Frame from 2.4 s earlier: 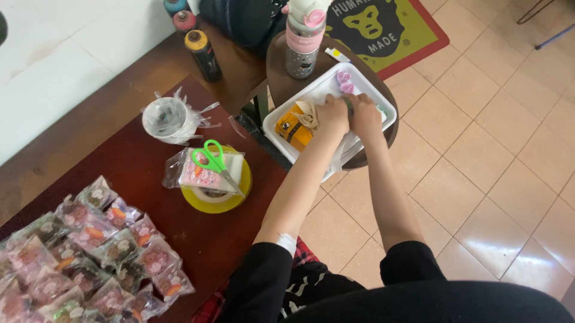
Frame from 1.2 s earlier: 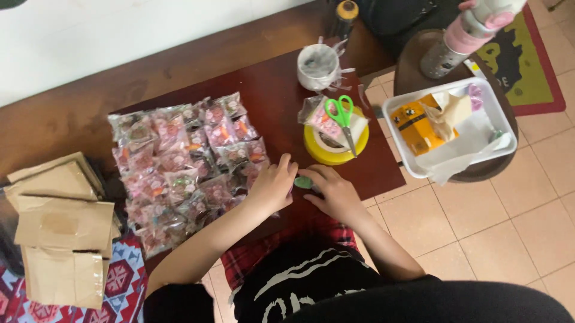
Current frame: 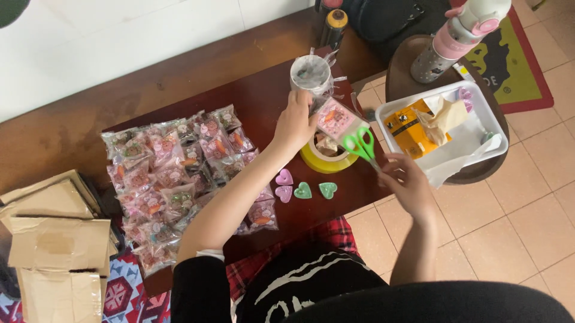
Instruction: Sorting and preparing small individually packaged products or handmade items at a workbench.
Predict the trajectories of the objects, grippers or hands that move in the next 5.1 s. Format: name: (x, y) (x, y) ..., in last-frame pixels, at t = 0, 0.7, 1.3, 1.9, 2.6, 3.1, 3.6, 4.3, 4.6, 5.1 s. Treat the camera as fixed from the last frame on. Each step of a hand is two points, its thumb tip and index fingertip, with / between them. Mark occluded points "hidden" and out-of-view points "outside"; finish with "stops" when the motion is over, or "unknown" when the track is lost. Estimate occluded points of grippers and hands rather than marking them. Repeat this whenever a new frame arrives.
green-handled scissors: (365, 150) (355, 166) stops
crumpled beige tissue: (327, 144) (319, 151) (311, 158) (304, 140) (282, 165) (297, 169) (296, 184) (298, 169) (291, 177) (296, 185)
pink heart-shaped candle: (284, 177) (284, 177) (284, 177) (277, 174) (267, 171) (268, 168) (275, 184) stops
left hand: (317, 115)/(309, 97) (330, 144)/(324, 142) (302, 171)/(301, 157) (288, 178)/(275, 166) (281, 178)/(266, 156) (278, 178)/(263, 152) (279, 191)/(280, 163) (285, 195)/(269, 174) (284, 191)/(272, 177) (285, 193)/(268, 160)
right hand: (383, 176)/(388, 155) (354, 182)/(356, 167) (314, 158)/(314, 145) (309, 146)/(310, 135) (285, 170)/(281, 154) (314, 155)/(292, 155) (289, 183)/(282, 169) (313, 161)/(296, 159) (297, 175)/(287, 163) (290, 180)/(289, 167)

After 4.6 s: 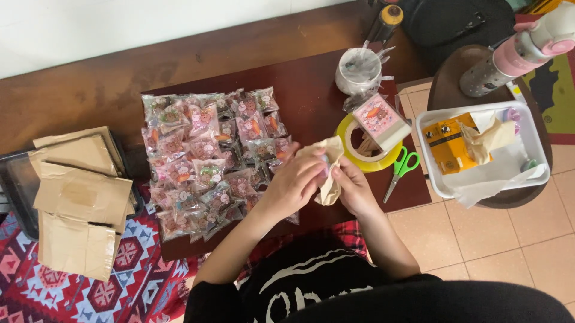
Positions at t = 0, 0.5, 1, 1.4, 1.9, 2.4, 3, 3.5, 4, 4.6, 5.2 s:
crumpled beige tissue: (329, 169) (333, 177) (330, 172) (339, 178) (364, 159) (362, 163) (337, 167) (327, 182) (337, 182) (335, 180) (324, 185)
pink heart-shaped candle: (322, 172) (320, 169) (318, 172) (318, 164) (318, 156) (318, 150) stops
pink heart-shaped candle: (313, 184) (313, 184) (313, 184) (313, 184) (313, 184) (313, 184) (327, 172) (319, 170) (322, 170) (318, 164) (314, 168)
left hand: (323, 181)/(320, 165) (324, 183)/(317, 147) (320, 180)/(324, 151) (334, 179)/(341, 158) (322, 165)/(317, 152) (319, 199)/(313, 164) (333, 186)/(327, 160) (325, 188)/(321, 155) (327, 190)/(321, 156) (327, 181)/(312, 154) (323, 184)/(305, 161)
right hand: (337, 168)/(327, 153) (330, 171)/(329, 158) (335, 162)/(323, 158) (340, 164)/(331, 160) (378, 149)/(369, 141) (380, 154)/(375, 145) (344, 164)/(331, 156) (335, 182)/(327, 153) (347, 176)/(331, 157) (356, 172)/(329, 153) (331, 177)/(327, 170)

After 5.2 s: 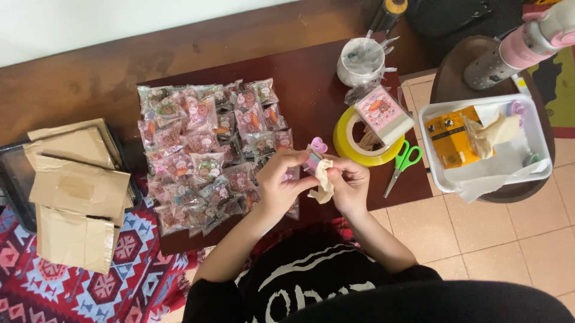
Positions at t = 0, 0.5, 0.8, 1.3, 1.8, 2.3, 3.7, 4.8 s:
crumpled beige tissue: (323, 180) (333, 163) (334, 157) (332, 163) (323, 177) (328, 181) (376, 150) (344, 167)
pink heart-shaped candle: (314, 162) (316, 166) (318, 164) (323, 164) (326, 173) hidden hidden hidden
green heart-shaped candle: (330, 179) (330, 179) (330, 179) (330, 179) (330, 179) (330, 179) (330, 179) (322, 167)
left hand: (323, 180)/(305, 156) (325, 184)/(309, 155) (326, 183)/(311, 153) (327, 180)/(316, 151) (321, 180)/(317, 166) (323, 177)/(327, 166) (315, 180)/(318, 158) (324, 181)/(320, 154)
right hand: (330, 171)/(326, 165) (341, 151)/(339, 146) (344, 165)/(341, 131) (328, 191)/(342, 147) (321, 182)/(329, 162) (328, 176)/(339, 160) (375, 162)/(404, 127) (347, 165)/(337, 147)

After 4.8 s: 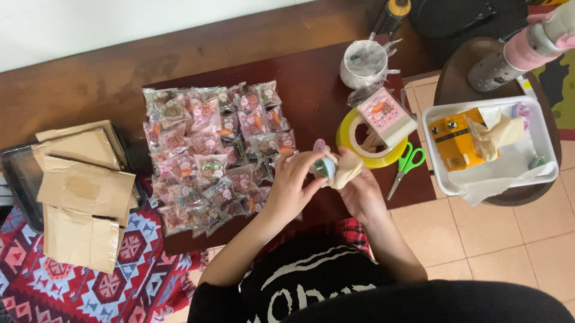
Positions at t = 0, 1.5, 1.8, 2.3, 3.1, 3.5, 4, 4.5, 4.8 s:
crumpled beige tissue: (347, 168) (325, 189) (331, 192) (335, 191) (407, 167) (376, 168) (329, 185) (341, 186) (335, 174)
green heart-shaped candle: (364, 184) (364, 184) (364, 184) (364, 184) (364, 184) (354, 182) (328, 170) (312, 162) (322, 171)
left hand: (326, 182)/(322, 154) (329, 190)/(328, 170) (327, 192)/(333, 172) (318, 182)/(328, 162) (345, 192)/(348, 160) (351, 192)/(352, 174) (334, 186)/(325, 162) (317, 177)/(303, 154) (328, 186)/(318, 162)
right hand: (350, 166)/(340, 147) (340, 180)/(329, 160) (336, 181)/(326, 163) (332, 181)/(331, 169) (416, 154)/(401, 140) (390, 155)/(383, 143) (352, 165)/(328, 153) (342, 172)/(346, 164) (340, 170)/(334, 159)

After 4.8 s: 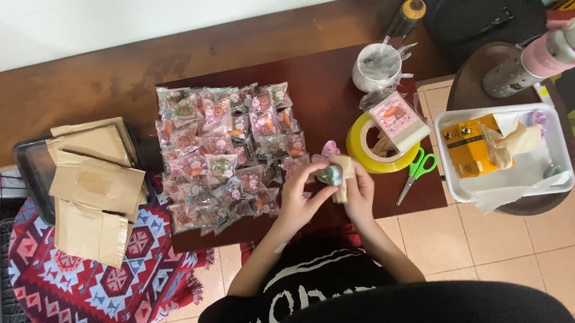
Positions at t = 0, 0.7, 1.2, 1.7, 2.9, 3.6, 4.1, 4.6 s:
pack of pink printed bags: (400, 121) (400, 121) (400, 121) (400, 121) (401, 115) (398, 115) (392, 115) (390, 109)
crumpled beige tissue: (342, 177) (339, 188) (345, 191) (376, 164) (382, 142) stops
green heart-shaped candle: (330, 175) (330, 176) (334, 183) (333, 185) (325, 187) stops
left hand: (336, 190)/(326, 165) (331, 189)/(326, 172) (333, 198)/(329, 175) (333, 197)/(332, 176) (325, 203)/(328, 176) (367, 104)/(368, 100) (369, 111)/(361, 107) (365, 94)/(365, 82)
right hand: (348, 174)/(342, 162) (339, 185)/(344, 175) (343, 190)/(340, 173) (379, 159)/(380, 157) (397, 136)/(397, 134) (423, 122)/(434, 114) (418, 115)/(427, 106) (419, 114)/(427, 105)

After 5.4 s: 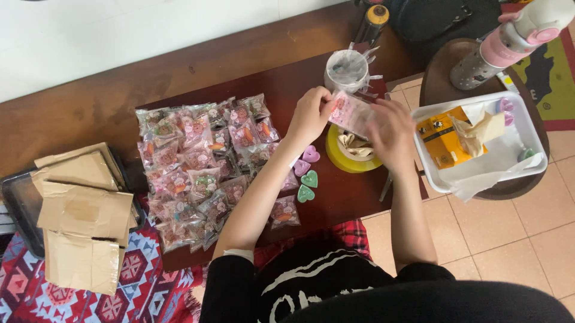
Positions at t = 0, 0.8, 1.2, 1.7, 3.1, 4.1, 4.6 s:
pack of pink printed bags: (356, 115) (359, 126) stops
pink heart-shaped candle: (302, 167) hidden hidden hidden (299, 174) (282, 180) (288, 179)
single pink printed bag: hidden (279, 160) (269, 167) (269, 175) (251, 177) (256, 181) (256, 179)
left hand: (334, 103)/(329, 100) (261, 169)/(251, 157) (261, 176)/(255, 168) (271, 177)/(266, 168) (256, 177)/(256, 172) stops
right hand: (373, 124)/(376, 108) (298, 165)/(295, 161) (289, 173)/(289, 163) (290, 171)/(288, 166) (292, 181)/(285, 163) (289, 190)/(274, 170) (296, 184)/(280, 162)

